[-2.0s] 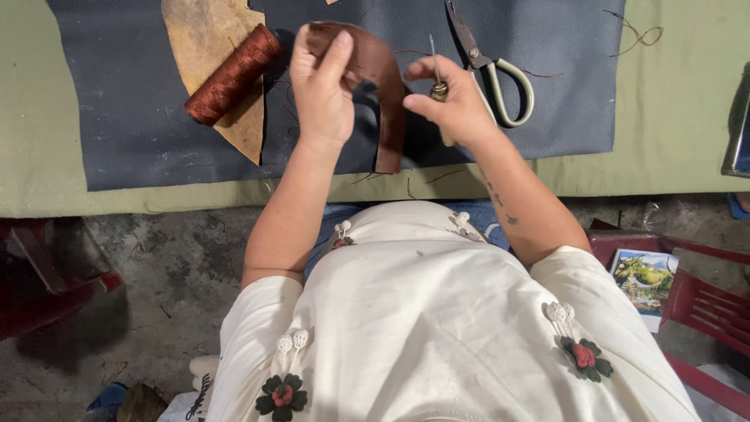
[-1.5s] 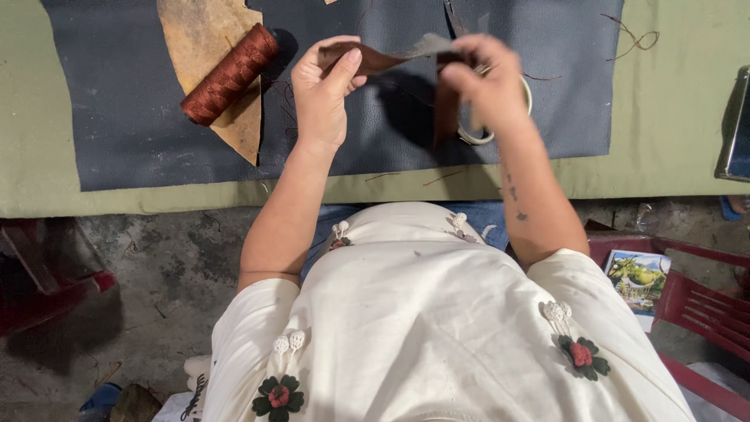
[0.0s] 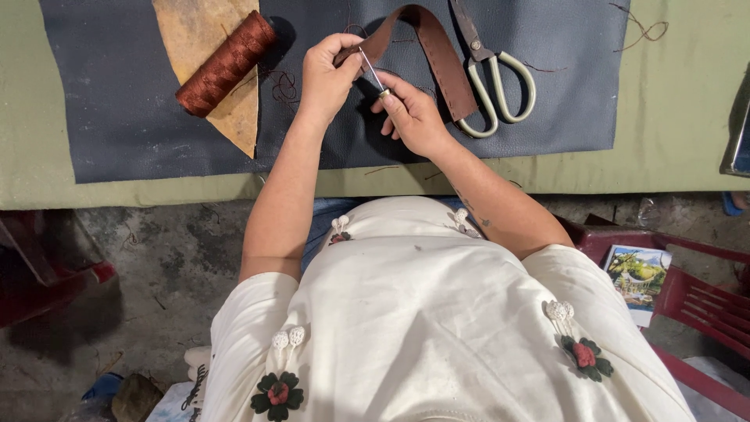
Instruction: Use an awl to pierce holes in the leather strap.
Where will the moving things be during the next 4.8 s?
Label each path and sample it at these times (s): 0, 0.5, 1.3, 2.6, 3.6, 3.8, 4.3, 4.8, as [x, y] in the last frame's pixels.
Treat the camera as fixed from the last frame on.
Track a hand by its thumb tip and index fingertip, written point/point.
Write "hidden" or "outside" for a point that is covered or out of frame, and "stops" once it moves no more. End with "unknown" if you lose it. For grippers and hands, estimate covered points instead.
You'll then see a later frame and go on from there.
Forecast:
left hand: [360, 55]/[366, 46] [357, 54]/[366, 49] [363, 47]/[364, 47] [370, 56]/[371, 55] [354, 61]/[364, 67] [353, 46]/[370, 55] [365, 38]/[367, 38] [381, 18]/[383, 37]

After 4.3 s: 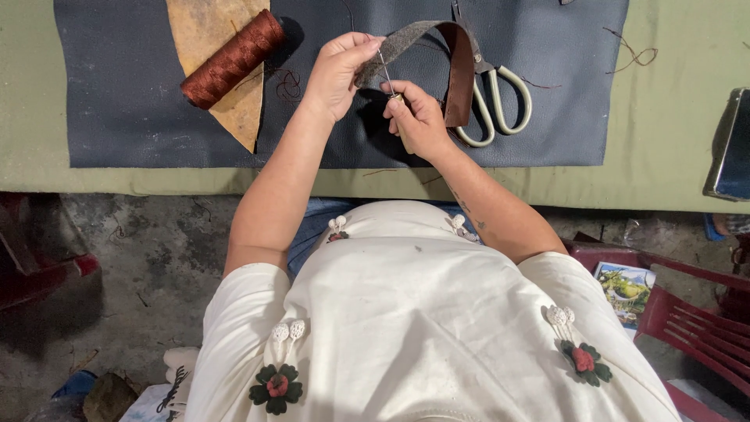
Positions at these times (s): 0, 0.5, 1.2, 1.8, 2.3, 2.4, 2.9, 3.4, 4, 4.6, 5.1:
left hand: [379, 43]/[382, 43] [396, 25]/[396, 43] [380, 48]/[395, 41] [387, 65]/[380, 64] [387, 56]/[386, 63] [385, 53]/[383, 60] [377, 46]/[377, 53] [372, 40]/[375, 46] [367, 42]/[367, 49] [369, 42]/[372, 47] [369, 54]/[374, 48]
right hand: [391, 99]/[384, 87] [391, 99]/[383, 88] [395, 101]/[386, 88] [394, 100]/[385, 88] [395, 96]/[388, 73] [394, 95]/[386, 73] [393, 97]/[385, 74] [388, 103]/[389, 65] [385, 102]/[378, 76] [389, 108]/[388, 72] [394, 104]/[395, 78]

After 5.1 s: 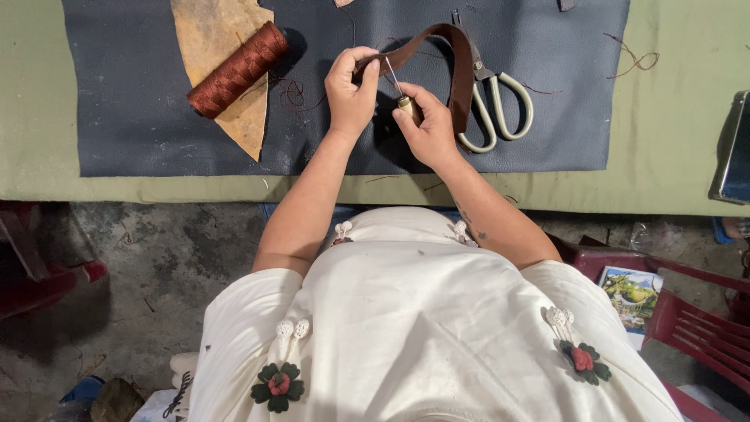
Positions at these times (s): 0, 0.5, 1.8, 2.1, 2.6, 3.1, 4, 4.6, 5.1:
brown leather strap: [438, 29] [426, 38] [418, 42] [410, 40] [419, 28] [423, 28] stops
wooden-handled awl: [404, 102] [395, 104] [386, 104] [380, 102] [389, 98] [390, 93] [396, 96] [434, 73] [504, 69]
left hand: [373, 62]/[377, 56] [366, 58]/[374, 58] [357, 54]/[361, 63] [347, 53]/[354, 58] [362, 61]/[368, 53] [365, 58]/[370, 51] [369, 65]/[376, 63] stops
right hand: [397, 110]/[398, 85] [386, 108]/[385, 98] [381, 107]/[377, 97] [373, 107]/[372, 93] [381, 100]/[378, 90] [384, 97]/[378, 86] [385, 100]/[384, 87] [423, 75]/[421, 62] [494, 68]/[495, 56]

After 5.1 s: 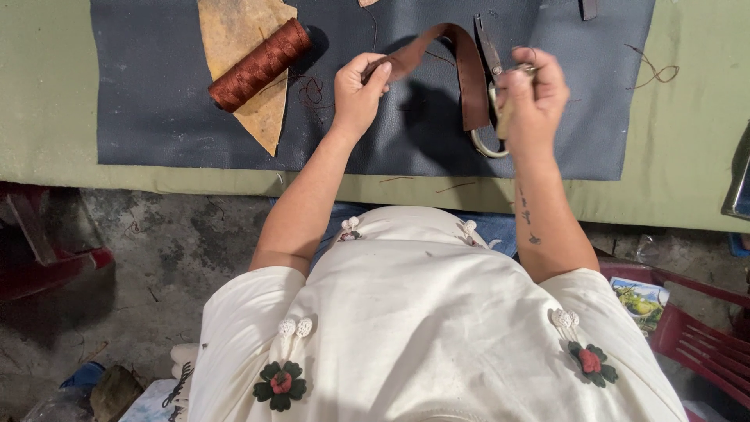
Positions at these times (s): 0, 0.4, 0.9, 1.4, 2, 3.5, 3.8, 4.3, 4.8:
brown leather strap: [445, 30] [441, 34] [328, 77] [420, 90] [365, 84] [368, 97] stops
wooden-handled awl: [523, 74] [554, 82] [590, 100] [446, 108] [461, 98] [463, 97] [463, 96] [461, 98] [452, 100]
left hand: [386, 65]/[391, 66] [378, 59]/[377, 59] outside/[286, 6] [420, 101]/[412, 95] [282, 82]/[282, 35] [430, 103]/[423, 94] [427, 109]/[423, 84] [419, 103]/[427, 85] [418, 102]/[425, 91]
right hand: [513, 72]/[514, 60] [545, 76]/[548, 63] [583, 85]/[586, 73] [428, 99]/[424, 101] [445, 85]/[442, 85] [453, 82]/[450, 94] [448, 84]/[452, 95] [446, 86]/[451, 100] [426, 97]/[430, 92]

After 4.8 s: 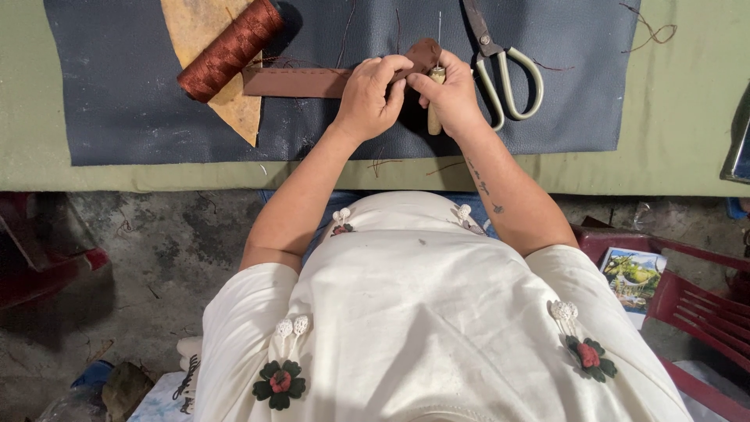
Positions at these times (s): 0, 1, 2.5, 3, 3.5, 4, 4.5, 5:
wooden-handled awl: [437, 76] [438, 75] [413, 102] stops
left hand: [401, 81]/[408, 68] [402, 75]/[402, 72] [387, 65]/[389, 51] [379, 59]/[385, 51] [382, 58]/[386, 56] [377, 57]/[384, 53] [379, 57]/[384, 53] [386, 66]/[390, 70]
right hand: [409, 74]/[414, 68] [420, 57]/[421, 73] [406, 105]/[397, 101] [401, 103]/[394, 100] stops

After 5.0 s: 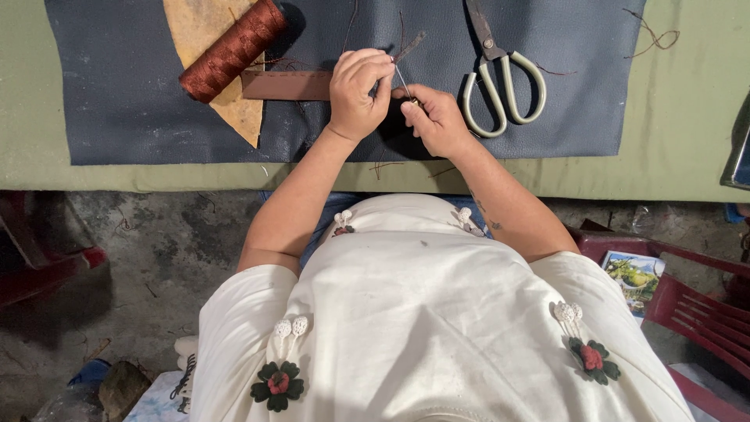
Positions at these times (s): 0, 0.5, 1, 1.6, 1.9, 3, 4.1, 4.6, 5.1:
brown leather strap: [337, 83] [338, 86] [343, 86] [343, 87] [341, 89] [348, 98] [336, 92] [338, 96] [339, 99]
left hand: [388, 67]/[392, 72] [390, 73]/[393, 80] [400, 77]/[397, 74] [389, 68]/[388, 75] [401, 82]/[391, 80] [267, 107]/[261, 102] [391, 68]/[396, 61] [388, 48]/[394, 54] [392, 35]/[396, 43]
right hand: [404, 103]/[393, 98] [405, 104]/[390, 87] [410, 96]/[396, 83] [403, 101]/[399, 88] [403, 99]/[398, 86] [403, 102]/[399, 87] [402, 98]/[401, 81] [406, 98]/[400, 82] [404, 101]/[398, 86]

